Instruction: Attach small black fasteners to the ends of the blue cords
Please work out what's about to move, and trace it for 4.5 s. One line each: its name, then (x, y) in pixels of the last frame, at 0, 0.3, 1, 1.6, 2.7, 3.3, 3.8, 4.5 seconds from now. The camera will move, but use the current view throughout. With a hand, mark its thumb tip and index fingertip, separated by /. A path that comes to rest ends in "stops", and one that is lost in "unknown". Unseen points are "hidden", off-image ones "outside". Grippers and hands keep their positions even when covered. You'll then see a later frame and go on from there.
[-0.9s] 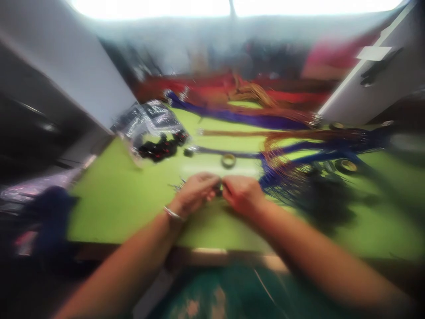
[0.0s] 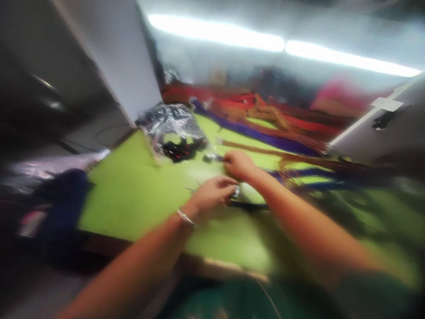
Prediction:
small black connector: (236, 191) (233, 188) (230, 180) (232, 182) (230, 181) (228, 177) (228, 177) (234, 181)
thin blue cord: (222, 159) (221, 158) (244, 171) (240, 182) (242, 182) hidden hidden hidden
thin orange cord: hidden hidden hidden hidden hidden (222, 144) (242, 167) (243, 177)
left hand: (240, 188)/(238, 186) (237, 185)/(236, 184) (234, 180)/(233, 174) (234, 182)/(234, 175) (234, 180)/(233, 177) (233, 176)/(230, 172) (231, 177)/(231, 172) (235, 182)/(236, 176)
right hand: (228, 163)/(226, 164) (225, 159)/(225, 163) (246, 173)/(245, 177) (244, 182)/(242, 185) (244, 183)/(243, 186) (224, 150)/(223, 149) (242, 168)/(240, 172) (245, 181)/(244, 186)

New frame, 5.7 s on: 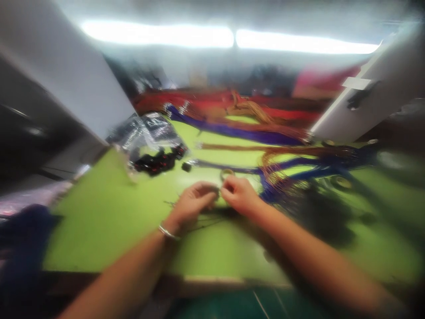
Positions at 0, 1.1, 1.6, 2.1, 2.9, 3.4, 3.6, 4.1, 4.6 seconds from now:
small black connector: (187, 167) (187, 167) (187, 167) (187, 167) (206, 180) (216, 186) (216, 186) (215, 188) (215, 190)
thin blue cord: hidden hidden (188, 213) (203, 216) (223, 191) stops
left hand: (217, 194)/(217, 187) (216, 190)/(219, 182) (163, 165)/(166, 161) (180, 162)/(179, 153) (206, 178)/(207, 175) (218, 187)/(225, 183) (219, 187)/(225, 182) (221, 190)/(220, 183) (219, 189)/(220, 187)
right hand: (224, 190)/(225, 195) (342, 213)/(314, 210) (196, 228)/(195, 229) (205, 219)/(207, 224) (224, 190)/(224, 197) (223, 192)/(227, 199) (225, 192)/(229, 200) (225, 192)/(228, 201) (227, 196)/(227, 200)

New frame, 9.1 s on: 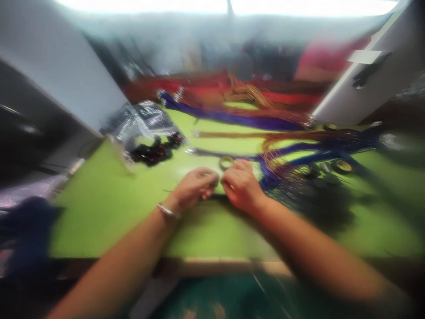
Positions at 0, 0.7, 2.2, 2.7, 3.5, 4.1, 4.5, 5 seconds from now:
small black connector: (215, 181) (216, 175) (217, 176) (219, 179) (208, 180) (200, 168) (201, 169) (207, 171)
thin blue cord: (220, 181) (221, 177) (224, 176) (222, 178) (226, 206) hidden hidden hidden
thin blue cord: hidden hidden hidden hidden (208, 152) (199, 150) (214, 158) (220, 166)
left hand: (218, 176)/(217, 177) (217, 180)/(215, 171) (218, 179)/(215, 170) (222, 179)/(218, 174) (208, 183)/(212, 179) (204, 172)/(206, 168) (205, 169)/(207, 165) (208, 170)/(209, 164)
right hand: (224, 180)/(225, 185) (226, 179)/(225, 182) (227, 179)/(227, 184) (225, 180)/(226, 187) (211, 153)/(213, 156) (204, 150)/(201, 153) (216, 159)/(215, 166) (224, 171)/(223, 177)

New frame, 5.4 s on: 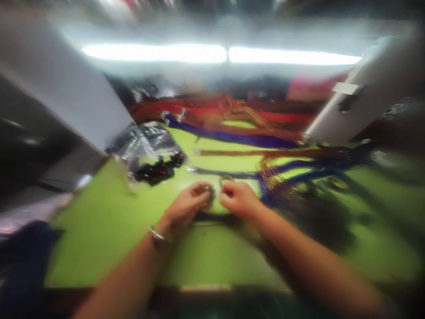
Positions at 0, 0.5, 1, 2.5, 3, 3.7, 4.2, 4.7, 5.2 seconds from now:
small black connector: (210, 192) (213, 194) (212, 194) (216, 192) (206, 188) (209, 191) (217, 192) (218, 194) (220, 197)
thin orange cord: hidden hidden hidden hidden (212, 149) (216, 131) (224, 188) (225, 190) (224, 193)
left hand: (213, 194)/(212, 187) (215, 193)/(213, 189) (214, 192)/(214, 190) (216, 194)/(215, 189) (208, 187)/(209, 183) (210, 189)/(211, 186) (219, 193)/(220, 184) (220, 195)/(221, 187) (221, 197)/(224, 194)
right hand: (223, 196)/(225, 202) (221, 195)/(224, 202) (223, 194)/(225, 200) (223, 196)/(223, 198) (213, 150)/(212, 151) (216, 129)/(217, 133) (226, 188)/(226, 192) (228, 191)/(230, 196) (226, 194)/(228, 200)

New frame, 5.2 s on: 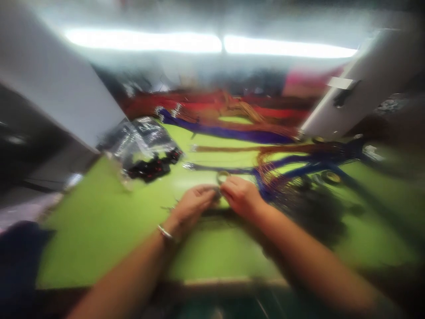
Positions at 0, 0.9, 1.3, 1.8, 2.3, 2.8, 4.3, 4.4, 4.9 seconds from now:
small black connector: (217, 193) (219, 190) (276, 169) hidden hidden hidden hidden hidden hidden
small black connector: hidden hidden hidden hidden hidden (132, 171) (215, 193) (212, 191) (216, 193)
thin blue cord: hidden hidden hidden hidden hidden (187, 215) (221, 193) (223, 193) (222, 198)
left hand: (218, 192)/(221, 189) (219, 193)/(220, 187) (221, 199)/(220, 182) (217, 194)/(219, 184) (168, 166)/(171, 165) (134, 164)/(138, 165) (215, 193)/(220, 184) stops
right hand: (223, 190)/(225, 195) (224, 191)/(224, 194) (273, 178)/(273, 178) (316, 196)/(311, 181) (269, 193)/(264, 192) (196, 222)/(194, 225) (223, 194)/(225, 200) (225, 194)/(226, 200) (226, 200)/(225, 205)

